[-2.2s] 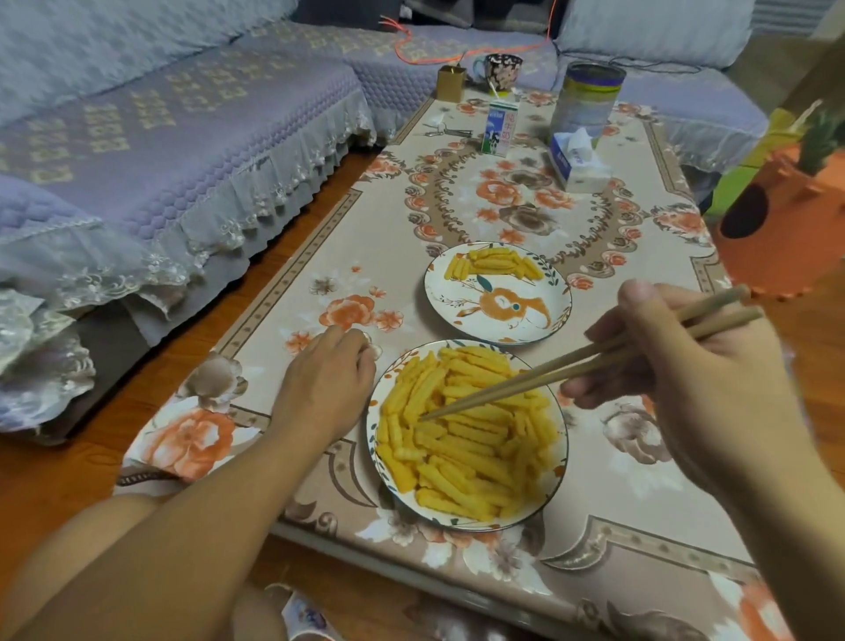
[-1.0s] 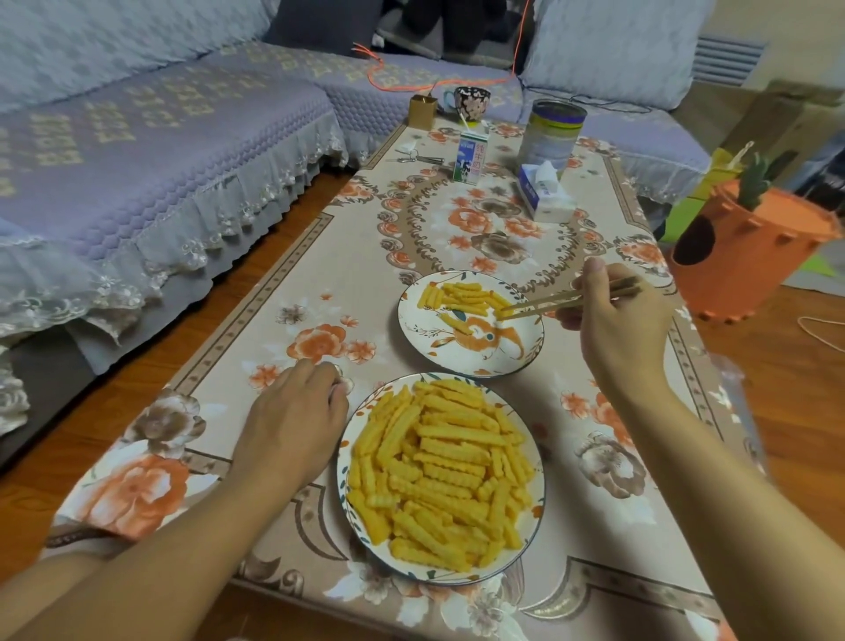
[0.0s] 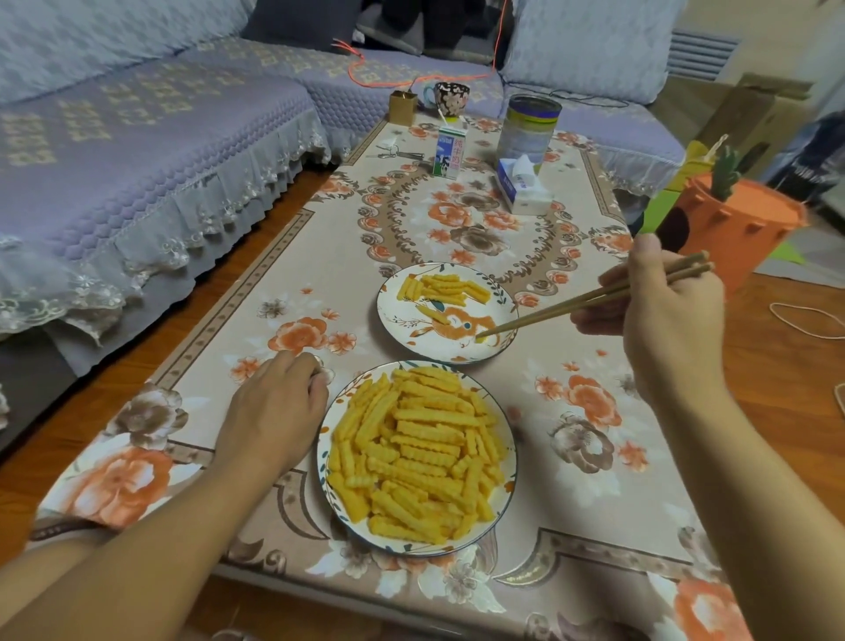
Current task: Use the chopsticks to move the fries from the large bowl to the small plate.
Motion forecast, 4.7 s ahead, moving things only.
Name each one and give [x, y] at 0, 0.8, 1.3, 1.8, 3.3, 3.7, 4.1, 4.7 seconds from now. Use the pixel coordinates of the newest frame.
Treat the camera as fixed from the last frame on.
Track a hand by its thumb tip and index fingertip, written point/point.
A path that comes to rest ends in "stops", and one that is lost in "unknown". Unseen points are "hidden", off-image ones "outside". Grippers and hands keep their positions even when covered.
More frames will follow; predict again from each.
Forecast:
pair of wooden chopsticks: [594, 299] [564, 329] [573, 319] [520, 358] [577, 292] [529, 283] [567, 330] [514, 269]
crinkle-cut fry: [432, 313] [432, 313] [432, 313] [432, 313] [432, 313] [434, 308] [418, 382] hidden
right hand: [647, 236]/[602, 279] [603, 291]/[570, 311] [624, 275]/[581, 304] [552, 283]/[523, 329] [616, 240]/[581, 271] [556, 240]/[528, 271] [613, 258]/[577, 305] [548, 229]/[523, 255]

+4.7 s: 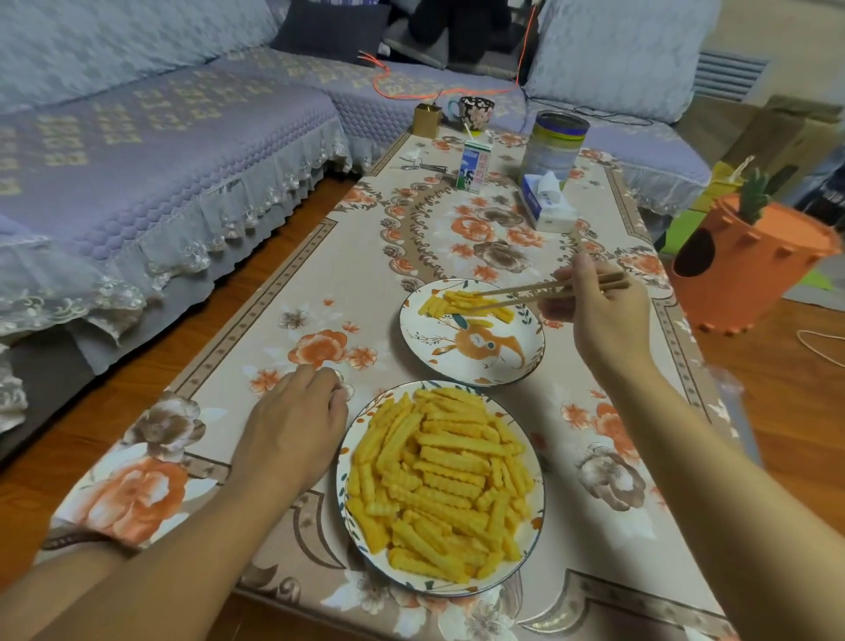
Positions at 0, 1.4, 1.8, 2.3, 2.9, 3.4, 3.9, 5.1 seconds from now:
pair of wooden chopsticks: [547, 292] [557, 307] [645, 346] [695, 374] [567, 304] [651, 375] [671, 379] [639, 418]
short yellow fry: [478, 322] [483, 331] [496, 378] hidden hidden hidden hidden hidden
crinkle-cut fry: hidden hidden [507, 315] [507, 315] [498, 314] [477, 399] hidden hidden
right hand: [584, 252]/[556, 277] [594, 266]/[564, 292] [732, 284]/[677, 324] [780, 311]/[718, 351] [594, 268]/[570, 290] [729, 309]/[674, 353] [742, 318]/[696, 357] [717, 350]/[656, 392]

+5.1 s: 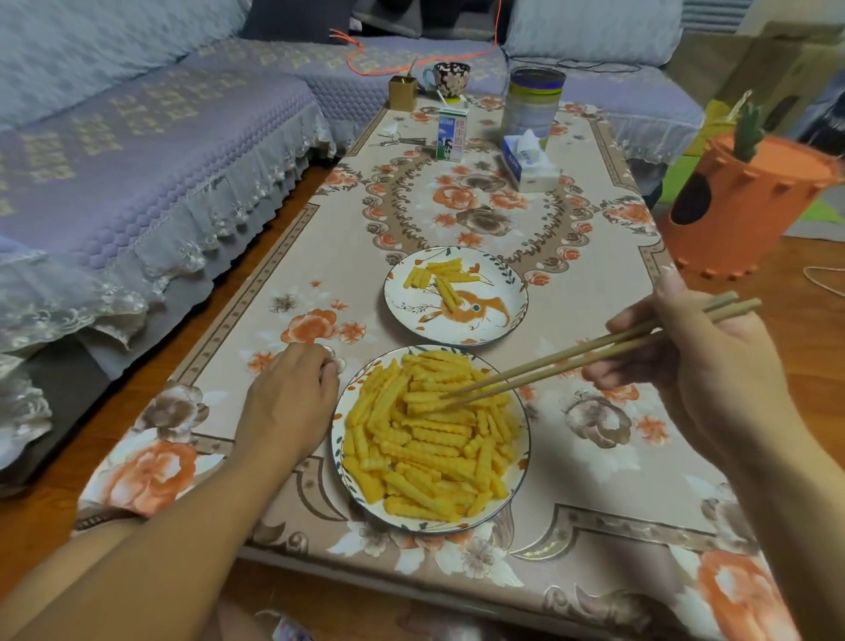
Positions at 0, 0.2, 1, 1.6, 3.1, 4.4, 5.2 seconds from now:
pair of wooden chopsticks: [599, 350] [610, 344] [514, 268] [581, 392] [599, 369] [559, 253] [525, 248]
left hand: [327, 363]/[328, 371] [327, 362]/[330, 371] [326, 362]/[327, 368] [327, 363]/[327, 368] [328, 363]/[325, 367] [325, 366]/[327, 364] [317, 381]/[336, 379]
right hand: [664, 275]/[615, 324] [670, 277]/[635, 316] [535, 224]/[517, 252] [607, 326]/[587, 369] [643, 280]/[601, 339] [606, 183]/[572, 227] [556, 204]/[533, 231]

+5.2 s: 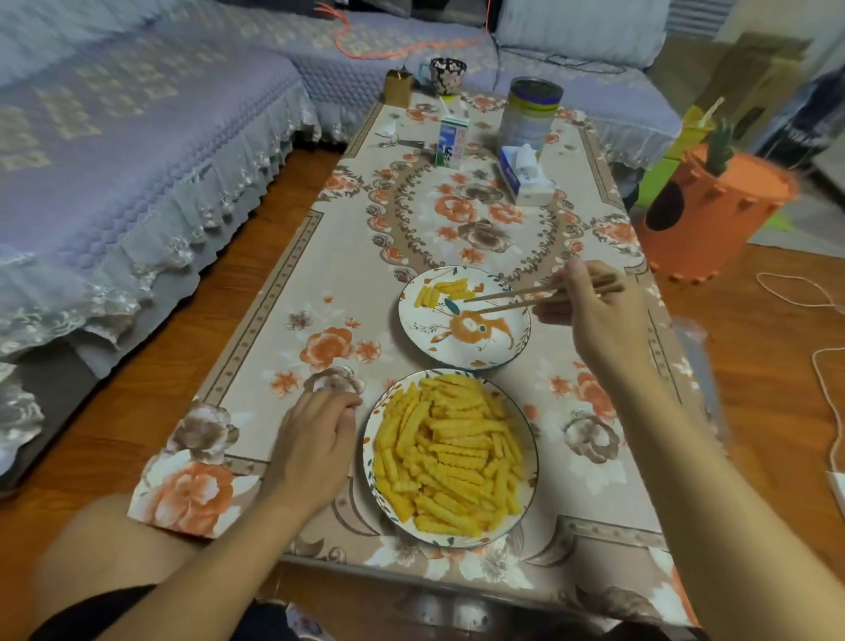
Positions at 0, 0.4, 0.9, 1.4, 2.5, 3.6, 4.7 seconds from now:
pair of wooden chopsticks: [543, 295] [484, 274] [546, 289] [575, 384] [528, 343] [501, 283] [519, 275]
left hand: [346, 406]/[359, 400] [350, 407]/[359, 401] [352, 408]/[360, 401] [357, 411]/[368, 414] stops
right hand: [574, 260]/[550, 279] [499, 229]/[486, 258] [587, 244]/[556, 275] [603, 309]/[586, 356] [564, 267]/[538, 318] [534, 223]/[506, 266] [543, 232]/[527, 260]

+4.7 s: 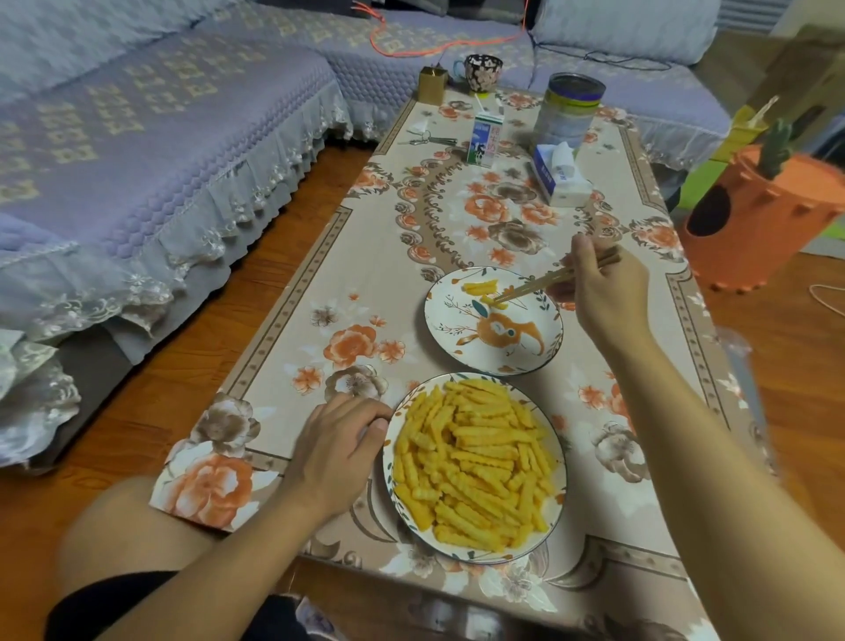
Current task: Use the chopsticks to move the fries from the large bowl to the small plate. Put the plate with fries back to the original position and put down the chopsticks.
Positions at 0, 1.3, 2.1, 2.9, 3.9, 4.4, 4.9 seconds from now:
pair of wooden chopsticks: [554, 279] [562, 274] [544, 274] [612, 358] [595, 306] [656, 465] [802, 463]
crinkle-cut fry: hidden [486, 324] [486, 324] [486, 324] [488, 355] hidden hidden
left hand: [379, 415]/[392, 419] [384, 416]/[391, 422] [383, 416]/[392, 421] [385, 417]/[392, 420] [384, 418]/[390, 423] [382, 415]/[390, 421] [358, 476]/[381, 477]
right hand: [583, 234]/[563, 263] [597, 232]/[571, 256] [575, 223]/[553, 259] [651, 262]/[626, 320] [644, 242]/[605, 284] [709, 392]/[669, 438] outside

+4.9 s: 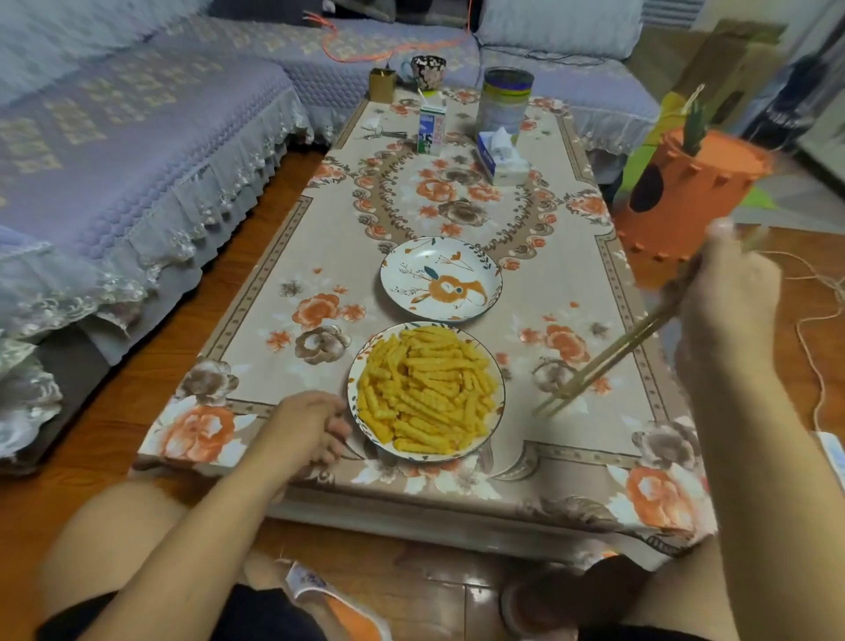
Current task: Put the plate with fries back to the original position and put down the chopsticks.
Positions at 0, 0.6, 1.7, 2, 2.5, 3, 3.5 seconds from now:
pair of wooden chopsticks: [647, 328] [516, 385] [557, 428] [589, 444] [458, 381] [453, 374] [447, 378]
large bowl of fries: [426, 390] [426, 390] [393, 279] stops
small white plate with deer picture: [441, 279] [440, 277] [520, 297] stops
left hand: [326, 406]/[347, 407] [388, 425]/[384, 406] [363, 318]/[373, 293] [359, 312]/[353, 304] [329, 398]/[316, 367] [329, 400]/[315, 371] [330, 398]/[316, 364]
right hand: [720, 220]/[693, 248] [485, 310]/[474, 317] [556, 349]/[540, 349] [563, 329]/[543, 350] [462, 454]/[457, 417] [452, 441]/[445, 417] [460, 466]/[444, 424]

